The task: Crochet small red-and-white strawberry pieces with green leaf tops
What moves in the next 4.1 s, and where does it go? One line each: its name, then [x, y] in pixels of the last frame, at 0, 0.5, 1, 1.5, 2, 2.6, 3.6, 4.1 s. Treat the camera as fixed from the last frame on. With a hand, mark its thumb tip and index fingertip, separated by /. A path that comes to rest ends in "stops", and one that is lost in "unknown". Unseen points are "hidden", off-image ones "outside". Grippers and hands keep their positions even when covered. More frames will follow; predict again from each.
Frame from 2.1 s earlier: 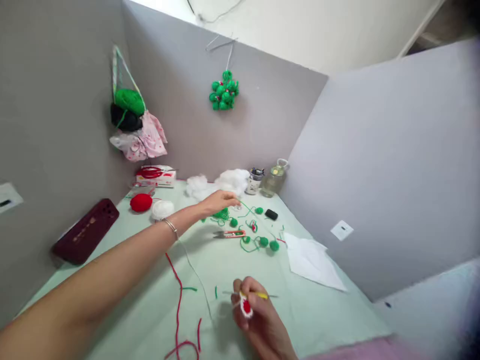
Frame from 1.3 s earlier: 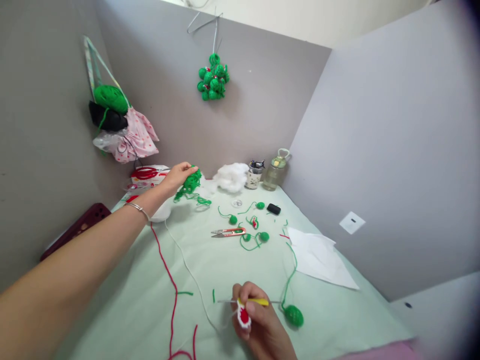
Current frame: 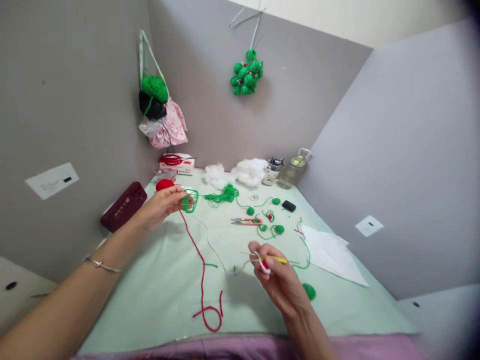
yellow-handled crochet hook: [278, 259] [221, 208] [218, 214] [285, 239] [265, 244] [258, 256] [268, 293] [264, 294]
red-and-white crochet piece: [265, 265] [220, 228] [216, 238] [304, 273] [259, 271] [241, 288] [234, 277] [234, 270]
green yarn strand: [190, 201] [185, 210] [187, 215] [195, 219] [232, 241] [228, 248] [229, 256] [227, 249]
left hand: [190, 193]/[186, 197] [187, 203]/[183, 207] [187, 204]/[185, 209] [181, 198]/[183, 195] [226, 242]/[237, 222] [226, 232]/[232, 236] [238, 264]/[239, 244] [238, 263]/[233, 235]
right hand: [264, 260]/[262, 259] [202, 209]/[207, 214] [197, 218]/[205, 224] [282, 245]/[287, 252] [245, 238]/[245, 247] [235, 252]/[234, 264] [240, 272]/[236, 263] [242, 270]/[235, 262]

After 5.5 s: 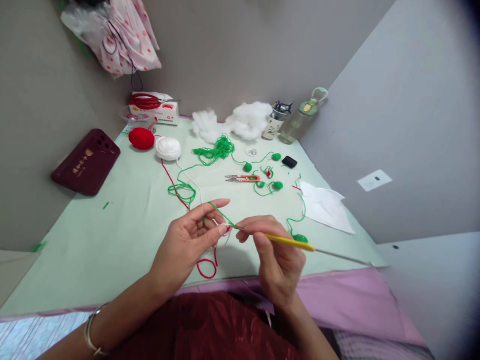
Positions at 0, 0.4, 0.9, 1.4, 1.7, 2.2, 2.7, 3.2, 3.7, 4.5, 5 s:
yellow-handled crochet hook: [287, 241] [265, 275] [277, 223] [283, 233] [285, 238] [264, 224] [272, 228] [268, 231] [264, 239] [265, 235] [259, 264]
red-and-white crochet piece: [227, 229] [229, 231] [238, 234] [230, 237] [228, 237] [229, 234] [239, 232] [234, 229] [229, 230] [234, 231] [230, 233]
left hand: [232, 223]/[230, 201] [236, 227]/[230, 204] [235, 228]/[239, 202] [233, 227]/[239, 205] [230, 224]/[236, 210] [230, 219]/[239, 214] [218, 217]/[222, 215] [212, 210]/[221, 201] [225, 221]/[225, 200] [227, 226]/[226, 203] [233, 224]/[229, 199]
right hand: [254, 233]/[241, 233] [238, 243]/[228, 235] [258, 221]/[249, 225] [253, 230]/[242, 234] [248, 234]/[237, 238] [229, 228]/[233, 230] [237, 225]/[244, 228] [233, 223]/[237, 225] [230, 226]/[232, 228] [238, 225]/[235, 229] [236, 237]/[233, 225]

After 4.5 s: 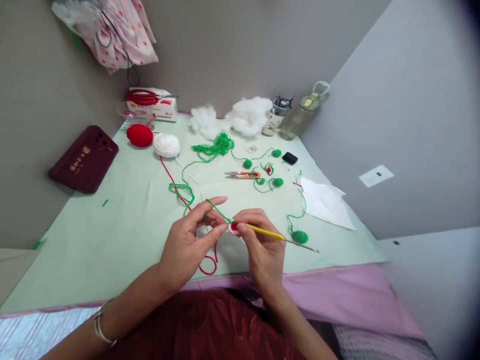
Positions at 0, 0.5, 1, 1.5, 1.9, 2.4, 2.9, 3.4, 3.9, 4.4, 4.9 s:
yellow-handled crochet hook: [265, 232] [258, 261] [286, 231] [258, 254] [268, 222] [277, 214] [286, 247] [284, 217] [290, 245] [245, 281] [268, 237]
red-and-white crochet piece: [234, 228] [229, 230] [223, 226] [228, 228] [229, 229] [223, 229] [224, 226] [233, 235] [224, 227] [226, 228] [227, 230]
left hand: [227, 223]/[226, 200] [233, 220]/[228, 196] [228, 217]/[225, 192] [234, 220]/[230, 193] [232, 220]/[232, 201] [228, 219]/[229, 200] [230, 222]/[231, 204] [225, 216]/[239, 201] [230, 231]/[234, 206] [230, 226]/[228, 199] [230, 224]/[229, 198]
right hand: [237, 221]/[235, 225] [236, 233]/[233, 221] [262, 223]/[251, 221] [236, 232]/[228, 220] [247, 218]/[238, 216] [261, 213]/[247, 217] [251, 236]/[236, 230] [268, 217]/[255, 222] [256, 235]/[241, 232] [236, 244]/[223, 234] [235, 226]/[224, 221]

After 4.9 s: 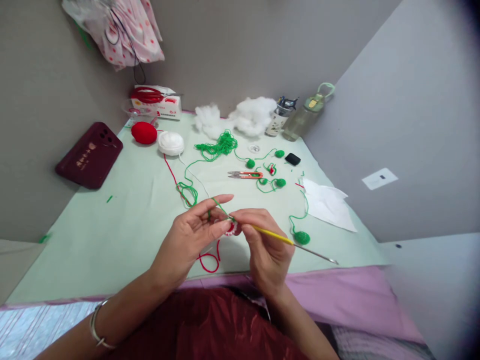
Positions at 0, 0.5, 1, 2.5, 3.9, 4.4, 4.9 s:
yellow-handled crochet hook: [273, 235] [269, 219] [282, 216] [281, 223] [287, 227] [283, 232] [286, 209]
red-and-white crochet piece: [232, 228] [228, 226] [223, 227] [227, 228] [226, 225] [228, 223] [245, 235]
green yarn strand: [222, 208] [220, 205] [222, 209] [220, 208] [222, 208] [221, 207] [233, 212]
left hand: [234, 222]/[234, 196] [231, 216]/[232, 195] [230, 217]/[233, 199] [233, 220]/[231, 195] [230, 219]/[231, 200] [234, 223]/[230, 196] [235, 219]/[246, 204]
right hand: [240, 224]/[230, 218] [247, 214]/[238, 212] [261, 216]/[248, 219] [261, 220]/[248, 221] [261, 222]/[246, 220] [255, 222]/[244, 222] [271, 213]/[259, 222]

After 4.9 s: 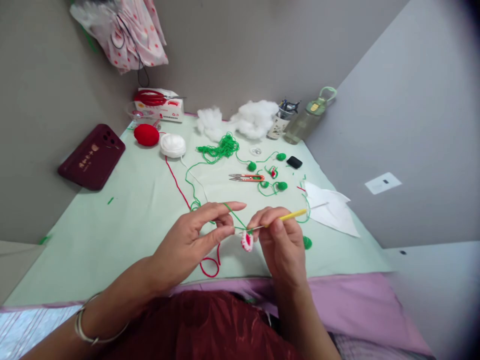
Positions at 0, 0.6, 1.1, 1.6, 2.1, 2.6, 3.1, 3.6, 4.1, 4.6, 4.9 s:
yellow-handled crochet hook: [289, 215] [274, 268] [270, 248] [273, 227] [280, 215] [294, 242] [252, 277] [278, 239] [276, 228] [282, 215] [291, 238]
red-and-white crochet piece: [247, 240] [230, 232] [231, 230] [233, 232] [228, 231] [228, 231] [227, 230] [230, 230] [229, 233] stops
green yarn strand: [235, 216] [227, 214] [222, 209] [224, 211] [225, 213] [223, 213] [222, 211] [223, 213] [224, 211] [225, 214] [223, 215]
left hand: [238, 224]/[248, 208] [232, 222]/[236, 204] [237, 223]/[232, 197] [240, 227]/[238, 202] [231, 221]/[235, 204] [232, 225]/[233, 204] [235, 227]/[232, 199] [236, 226]/[234, 202] [236, 221]/[236, 201] [231, 224]/[234, 205] [231, 224]/[232, 205]
right hand: [274, 218]/[261, 227] [246, 244]/[241, 233] [240, 232]/[231, 221] [249, 220]/[240, 218] [265, 214]/[252, 219] [260, 233]/[247, 231] [236, 242]/[224, 231] [246, 229]/[235, 223] [253, 221]/[244, 220] [266, 217]/[251, 221] [264, 233]/[248, 229]

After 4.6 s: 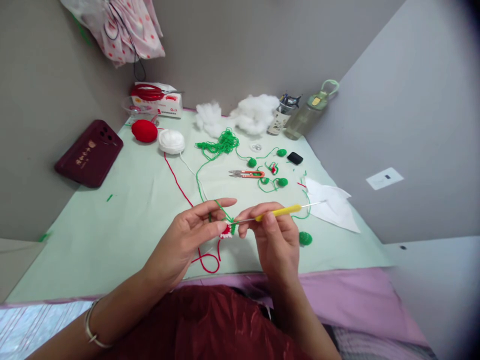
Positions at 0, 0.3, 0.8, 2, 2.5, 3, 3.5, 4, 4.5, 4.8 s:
yellow-handled crochet hook: [282, 211] [291, 234] [294, 231] [287, 228] [287, 230] [279, 214] [288, 240] [252, 276] [286, 229] [269, 236]
red-and-white crochet piece: [227, 230] [226, 230] [227, 230] [224, 224] [219, 222] [227, 229] [225, 229] [225, 225] [221, 227] [231, 227]
left hand: [230, 220]/[233, 201] [230, 220]/[232, 201] [230, 220]/[232, 201] [229, 213]/[228, 193] [228, 213]/[233, 203] [230, 221]/[232, 201] [229, 220]/[230, 201] [232, 223]/[226, 194] [226, 217]/[229, 198] [235, 222]/[231, 192]
right hand: [266, 213]/[251, 217] [264, 229]/[248, 225] [267, 226]/[252, 224] [259, 221]/[246, 218] [257, 221]/[246, 215] [261, 213]/[248, 215] [256, 232]/[241, 226] [233, 241]/[222, 228] [265, 224]/[252, 221] [240, 227]/[230, 218]

